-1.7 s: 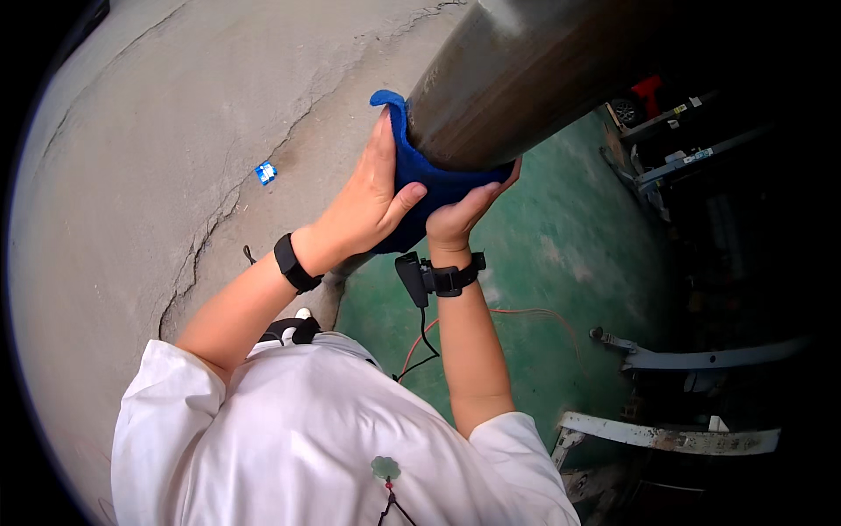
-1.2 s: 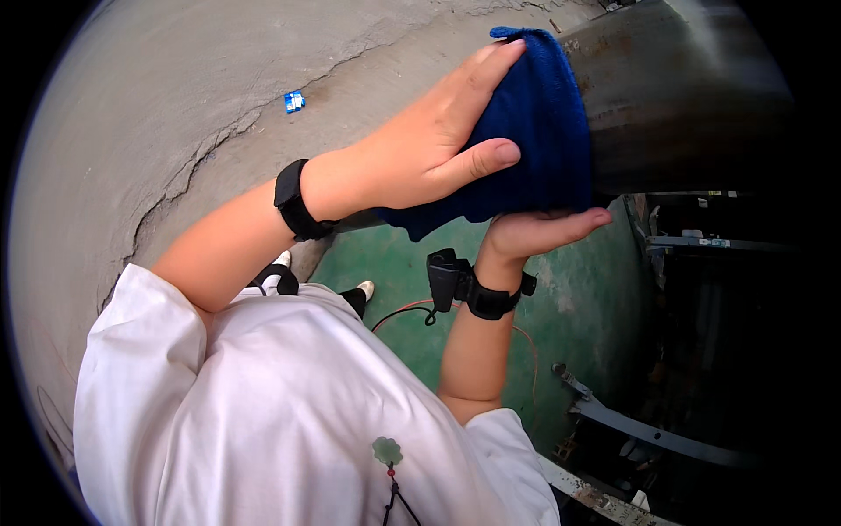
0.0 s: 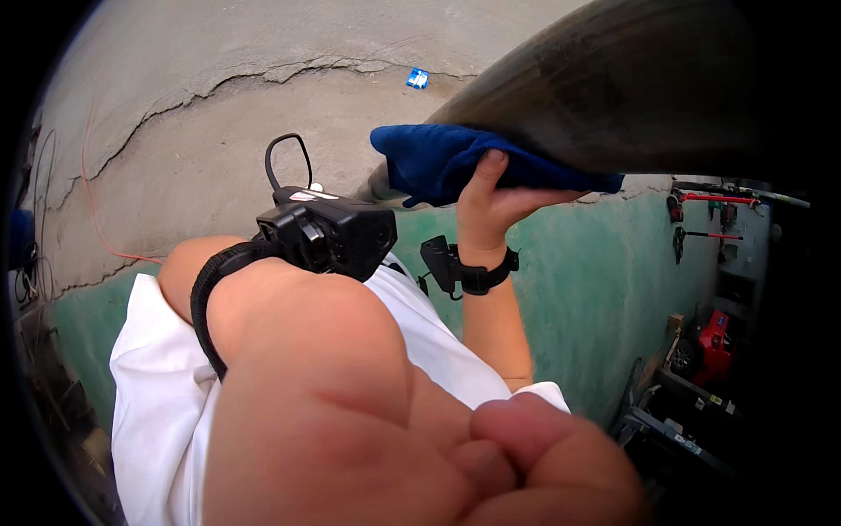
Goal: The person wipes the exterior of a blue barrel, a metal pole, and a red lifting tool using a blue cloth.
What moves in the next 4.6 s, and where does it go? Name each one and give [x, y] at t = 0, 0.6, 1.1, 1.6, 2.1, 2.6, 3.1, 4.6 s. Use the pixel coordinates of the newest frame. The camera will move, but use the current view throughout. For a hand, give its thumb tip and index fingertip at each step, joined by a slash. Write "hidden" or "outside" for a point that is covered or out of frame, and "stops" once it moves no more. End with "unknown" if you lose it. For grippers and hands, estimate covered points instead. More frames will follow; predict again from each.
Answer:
blue cloth: [460, 155] [572, 114] [430, 162] [520, 117] [415, 137] [380, 153] [382, 170] [385, 169]
left hand: [580, 377]/[616, 408] [544, 251]/[586, 260] [425, 135]/[437, 109] [516, 51]/outside [351, 90]/[363, 79] [356, 118]/[364, 115] [356, 134]/[362, 123] [313, 100]/[325, 72]
right hand: [483, 143]/[598, 171] [752, 133]/[744, 134] [480, 178]/[498, 147] [722, 133]/[693, 46] [435, 154]/[456, 128] [371, 163]/[405, 154] [388, 177]/[403, 167] [400, 146]/[399, 131]

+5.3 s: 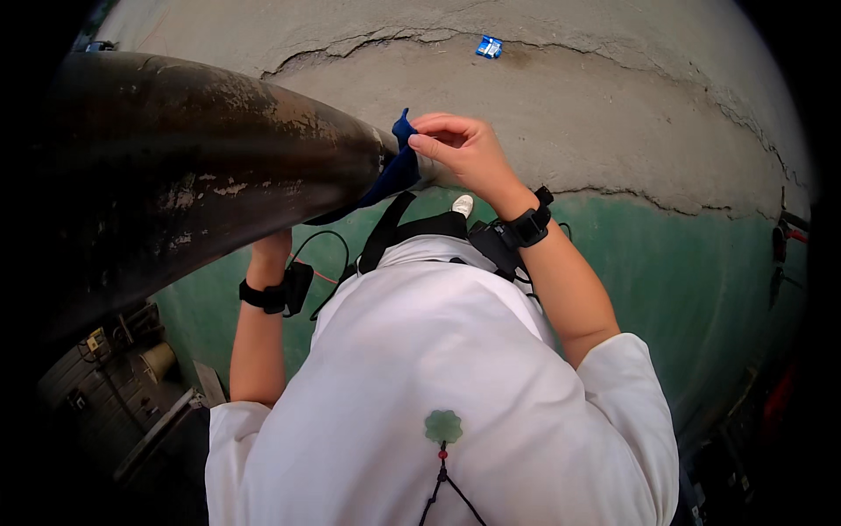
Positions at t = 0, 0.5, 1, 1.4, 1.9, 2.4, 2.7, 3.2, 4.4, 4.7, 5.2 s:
blue cloth: [388, 178] [290, 252] [197, 287] [249, 240] [295, 246] [343, 227] [341, 213] [306, 225] [309, 257] [311, 251] [311, 249]
left hand: [261, 196]/[268, 170] [179, 322]/[161, 314] [107, 360]/[94, 328] [180, 295]/[175, 257] [246, 292]/[247, 269] [276, 276]/[280, 259] [265, 258]/[272, 240] [231, 307]/[229, 274] [219, 305]/[201, 272] [220, 307]/[205, 272] [242, 286]/[212, 277]
right hand: [415, 137]/[409, 132] [280, 86]/[275, 67] [47, 151]/[64, 175] [205, 158]/[195, 160] [270, 184]/[241, 164] [335, 195]/[308, 173] [338, 191]/[332, 158] [307, 198]/[316, 175] unknown

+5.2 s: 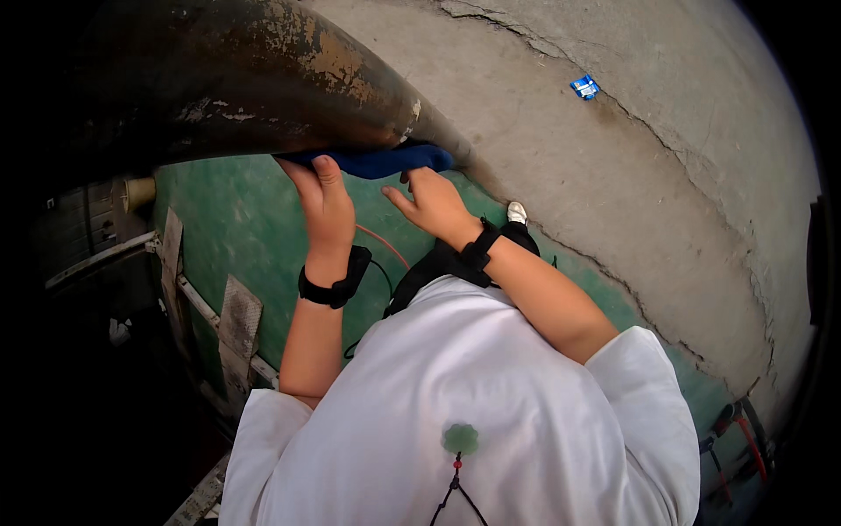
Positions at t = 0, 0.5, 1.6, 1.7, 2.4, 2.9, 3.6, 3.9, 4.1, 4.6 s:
blue cloth: [374, 162] [379, 148] [414, 96] [413, 97] [421, 142] [426, 105] [443, 110] [444, 120] [426, 135] [419, 144]
left hand: [307, 155]/[275, 133] [282, 134]/[303, 113] [304, 169]/[326, 133] [309, 170]/[329, 138] [398, 180]/[389, 158] [320, 182]/[316, 147] [309, 167]/[322, 123] [344, 169]/[344, 150] [370, 158]/[362, 149] [363, 161]/[358, 135]
right hand: [391, 196]/[408, 173] [432, 139]/[445, 117] [385, 105]/[398, 60] [388, 107]/[400, 63] [427, 145]/[434, 113] [383, 125]/[392, 63] [403, 99]/[390, 65] [423, 111]/[409, 81] [429, 117]/[431, 96] [428, 114]/[421, 86]

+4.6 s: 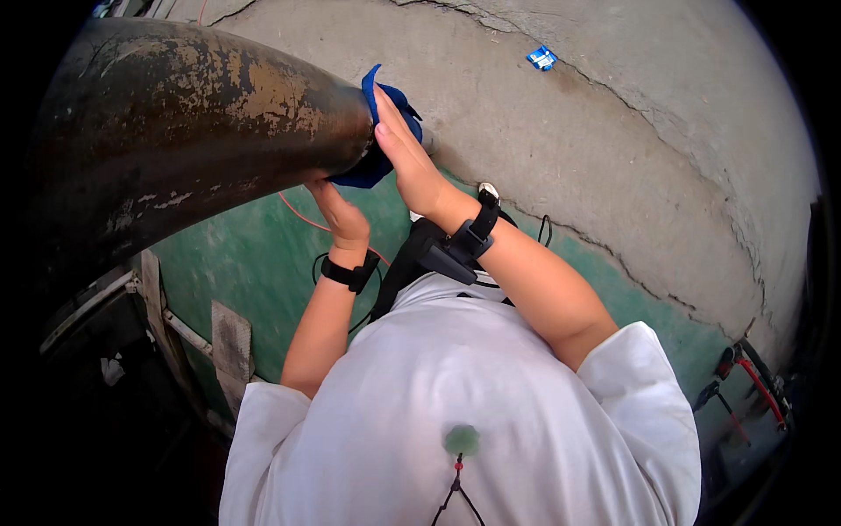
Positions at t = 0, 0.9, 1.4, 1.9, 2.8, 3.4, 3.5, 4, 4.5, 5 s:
blue cloth: [377, 151] [350, 163] [192, 217] [339, 147] [98, 197] [261, 155] [237, 183] [302, 140] [298, 139] hidden
left hand: [321, 177]/[312, 149] [282, 154]/[289, 115] [102, 199]/[86, 95] [288, 105]/[321, 67] [146, 217]/[53, 156] [247, 176]/[190, 121] [226, 236]/[166, 217] outside [244, 465]/[216, 472] [272, 293]/[250, 308]
right hand: [382, 120]/[371, 89] [414, 87]/[379, 69] unknown

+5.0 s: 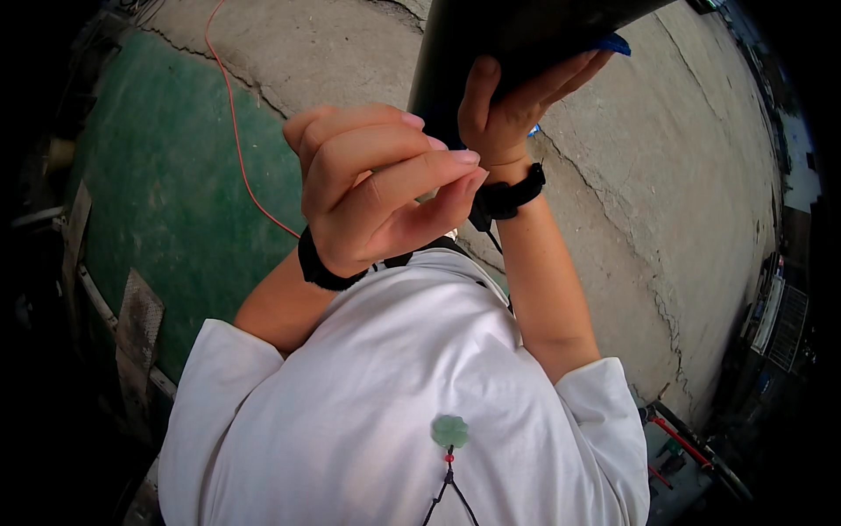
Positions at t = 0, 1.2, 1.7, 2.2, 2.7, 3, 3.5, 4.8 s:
blue cloth: hidden [495, 37] [453, 79] [526, 41] [453, 83] [459, 98] [469, 124] [430, 95]
left hand: [464, 162]/[462, 158] outside [434, 21]/[446, 0] unknown

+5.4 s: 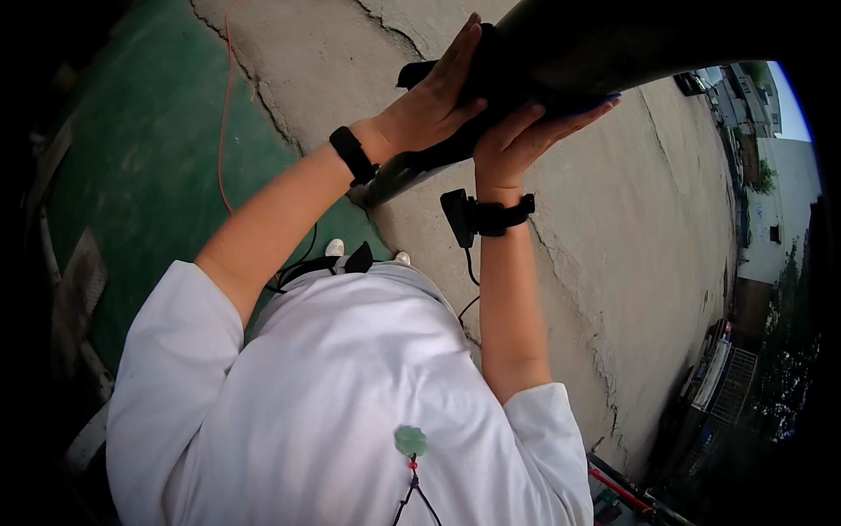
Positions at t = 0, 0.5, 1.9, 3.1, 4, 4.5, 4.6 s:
blue cloth: [493, 99] [519, 106] [518, 397] [594, 455] [595, 491] [603, 503] [604, 503]
left hand: [489, 99]/[479, 23] [622, 59]/outside [528, 369]/[534, 370] [609, 438]/[610, 436] [610, 477]/[613, 475] [615, 490]/[618, 491] [617, 491]/[618, 494]

